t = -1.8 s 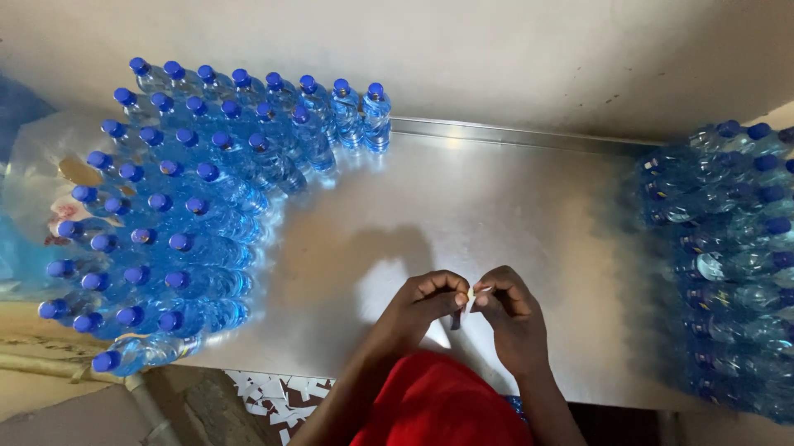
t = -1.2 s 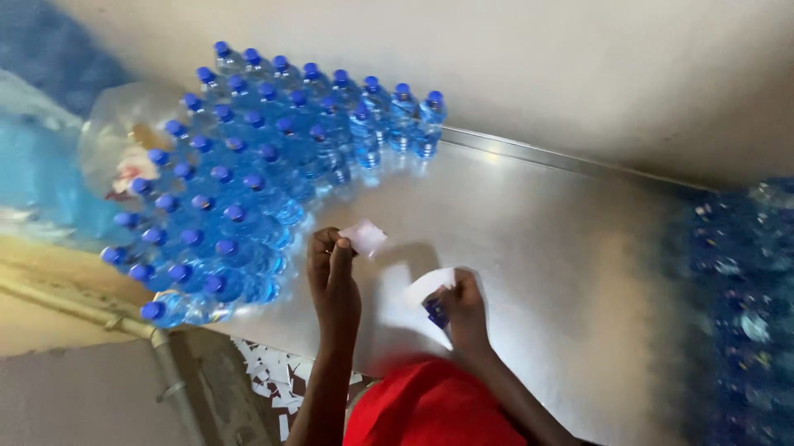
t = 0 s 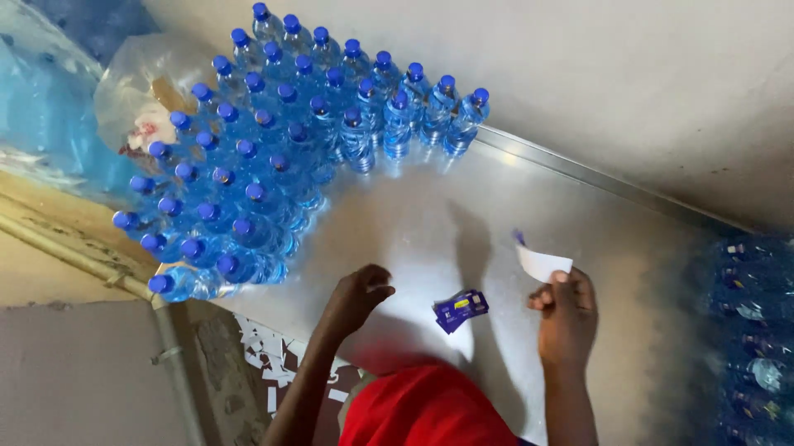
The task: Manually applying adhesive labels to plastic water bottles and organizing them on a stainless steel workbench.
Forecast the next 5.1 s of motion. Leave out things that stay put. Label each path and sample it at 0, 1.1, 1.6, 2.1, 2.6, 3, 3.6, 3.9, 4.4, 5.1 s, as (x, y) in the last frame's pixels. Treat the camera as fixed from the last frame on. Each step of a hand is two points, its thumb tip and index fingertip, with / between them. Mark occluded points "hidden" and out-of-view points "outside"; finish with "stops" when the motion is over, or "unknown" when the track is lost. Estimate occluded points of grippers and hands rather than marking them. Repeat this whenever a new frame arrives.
blue-capped plastic water bottle: (325, 139) (412, 206) (417, 212) (418, 210) (416, 216) (410, 209) (432, 227) (509, 253) (719, 356) (769, 359)
purple and yellow adhesive label: (541, 260) (425, 264) (414, 264) (417, 261) (415, 266) (407, 258) (432, 274) (482, 296) (670, 353) hidden
left hand: (391, 290)/(389, 280) (403, 231)/(395, 236) (403, 258)/(398, 262) (407, 257)/(401, 262) (402, 260)/(397, 264) (395, 251)/(396, 258) (428, 255)/(416, 242) (479, 319)/(475, 271) (449, 282)/(454, 276) (453, 297)/(448, 294)
right hand: (560, 273)/(555, 274) (440, 273)/(448, 265) (427, 258)/(430, 263) (433, 251)/(433, 260) (430, 253)/(431, 260) (424, 231)/(422, 243) (444, 260)/(436, 253) (492, 285)/(501, 271) (715, 367)/(732, 386) (524, 314)/(523, 312)

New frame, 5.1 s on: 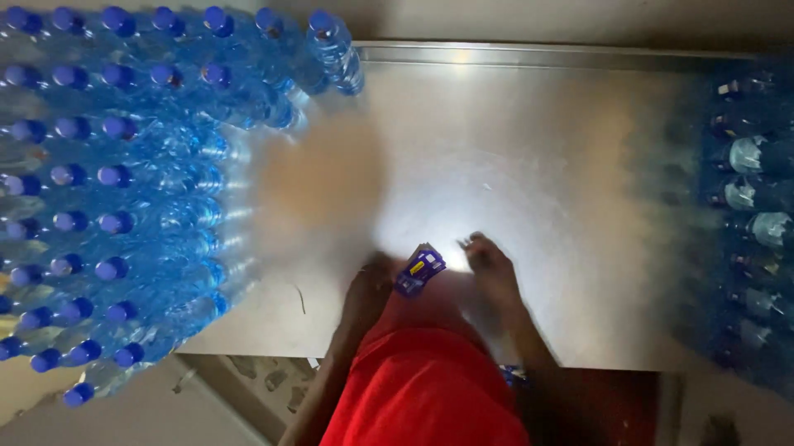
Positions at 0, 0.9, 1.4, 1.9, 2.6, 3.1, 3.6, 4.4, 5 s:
purple and yellow adhesive label: (421, 268) (442, 287) (436, 334) (438, 347) (453, 352) (460, 349) (462, 358) (458, 377) (480, 365)
left hand: (392, 275)/(391, 267) (434, 299)/(436, 271) (429, 341)/(415, 323) (437, 374)/(434, 356) (438, 374)/(449, 367) (450, 384)/(453, 373) (457, 382)/(453, 371) (448, 396)/(453, 386) (344, 326)/(341, 324)
right hand: (485, 247)/(485, 245) (459, 292)/(451, 285) (454, 335)/(451, 337) (440, 352)/(440, 352) (460, 351)/(458, 354) (468, 340)/(472, 346) (474, 354)/(470, 357) (461, 384)/(459, 378) (508, 378)/(500, 373)

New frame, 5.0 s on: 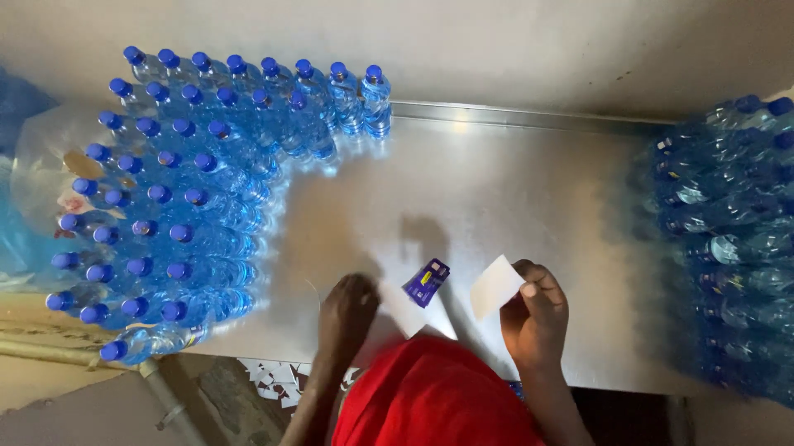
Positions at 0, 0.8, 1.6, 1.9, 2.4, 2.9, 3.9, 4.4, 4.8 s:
blue-capped plastic water bottle: (313, 130) (313, 130) (313, 130) (313, 130) (311, 116) (369, 196) (380, 199) stops
purple and yellow adhesive label: (496, 286) (444, 307) (302, 236) (393, 239) (431, 243) (418, 244) (391, 245) stops
white backing paper strip: (401, 307) (364, 335) stops
left hand: (374, 297)/(371, 295) (443, 306)/(440, 307) (308, 261)/(300, 265) (407, 267)/(390, 259) (345, 139)/(299, 127) (382, 203)/(369, 215) (382, 237)/(378, 246) stops
right hand: (519, 285)/(513, 290) (445, 315)/(443, 310) (385, 318)/(391, 280) (409, 263)/(415, 261) (463, 229)/(461, 227) (430, 238)/(437, 231) (404, 234)/(408, 240) stops

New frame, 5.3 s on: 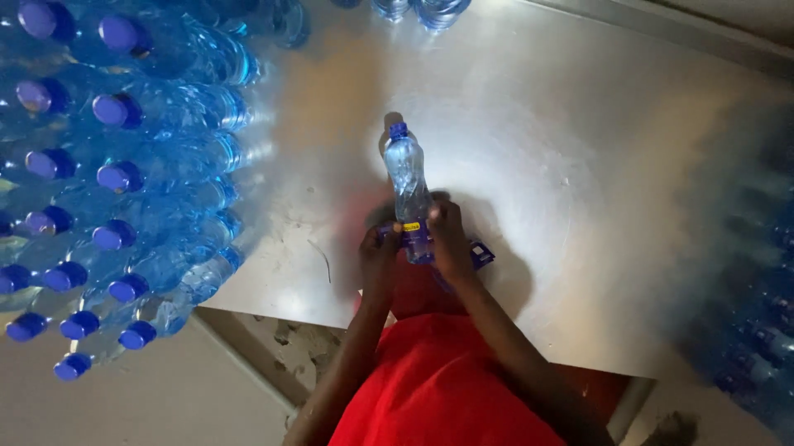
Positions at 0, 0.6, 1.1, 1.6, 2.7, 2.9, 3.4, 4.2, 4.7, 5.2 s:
blue-capped plastic water bottle: (409, 193) (425, 235) (530, 319) (699, 313) outside outside outside hidden hidden hidden
purple and yellow adhesive label: (414, 234) (428, 250) (496, 308) (643, 273) hidden hidden hidden hidden hidden hidden
purple and yellow adhesive label: hidden hidden hidden hidden (463, 264) (461, 258) (485, 281) outside outside outside
left hand: (401, 215)/(402, 225) (426, 222)/(423, 223) (498, 301)/(480, 234) (519, 313)/(541, 282) (446, 287)/(444, 268) (443, 289)/(439, 272) (458, 299)/(455, 275) outside outside outside
right hand: (433, 196)/(430, 193) (433, 248)/(421, 238) (481, 331)/(478, 277) (663, 285)/(690, 291) (487, 247)/(497, 239) (476, 249)/(488, 243) (509, 280)/(507, 278) outside outside outside

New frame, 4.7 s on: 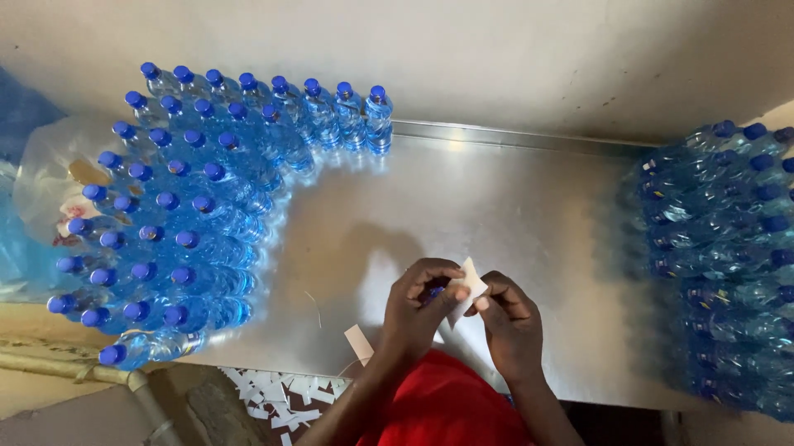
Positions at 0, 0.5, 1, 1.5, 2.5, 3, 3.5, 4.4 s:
purple and yellow adhesive label: (466, 290) (469, 291) (478, 279) (473, 295) (474, 296) (482, 298) (491, 297) (433, 331)
left hand: (465, 289)/(461, 280) (467, 292)/(459, 279) (474, 298)/(482, 287) (465, 290)/(472, 299) (476, 303)/(471, 294) (477, 310)/(480, 302) (485, 312)/(486, 305) (380, 350)/(364, 312)
right hand: (480, 300)/(472, 307) (487, 296)/(482, 298) (484, 292)/(481, 301) (475, 298)/(475, 311) (483, 303)/(477, 301) (486, 306)/(482, 308) (491, 306)/(490, 313) (453, 327)/(456, 332)

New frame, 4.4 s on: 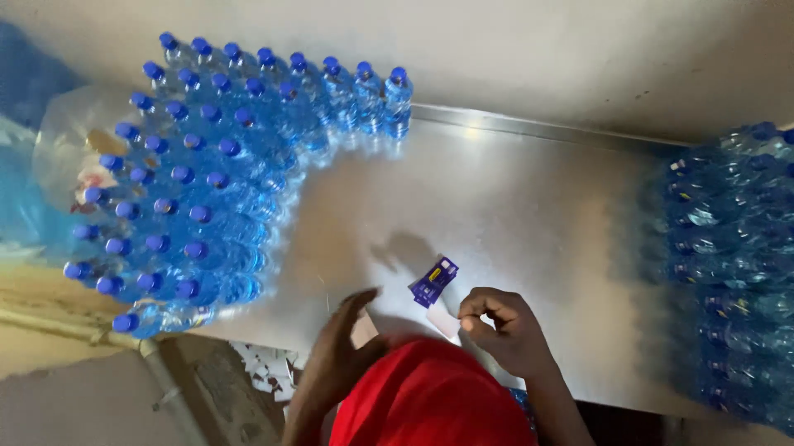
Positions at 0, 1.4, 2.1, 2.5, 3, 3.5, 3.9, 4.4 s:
blue-capped plastic water bottle: (223, 289) (223, 289) (223, 289) (223, 289) (223, 289) (220, 285) (347, 255) (372, 230)
purple and yellow adhesive label: (444, 321) (445, 300) (449, 303) (443, 275) (355, 231) (429, 271) (395, 268) (386, 262)
left hand: (389, 336)/(375, 297) (438, 300)/(435, 301) (441, 301)/(435, 298) (330, 272)/(332, 271) (377, 269)/(355, 254) (249, 275)/(208, 292) (361, 254)/(357, 264) (376, 258)/(369, 267)
right hand: (465, 318)/(467, 324) (465, 304)/(456, 302) (464, 302)/(451, 303) (451, 281)/(449, 276) (377, 258)/(375, 253) (452, 265)/(454, 263) (409, 261)/(414, 259) (397, 255)/(401, 261)

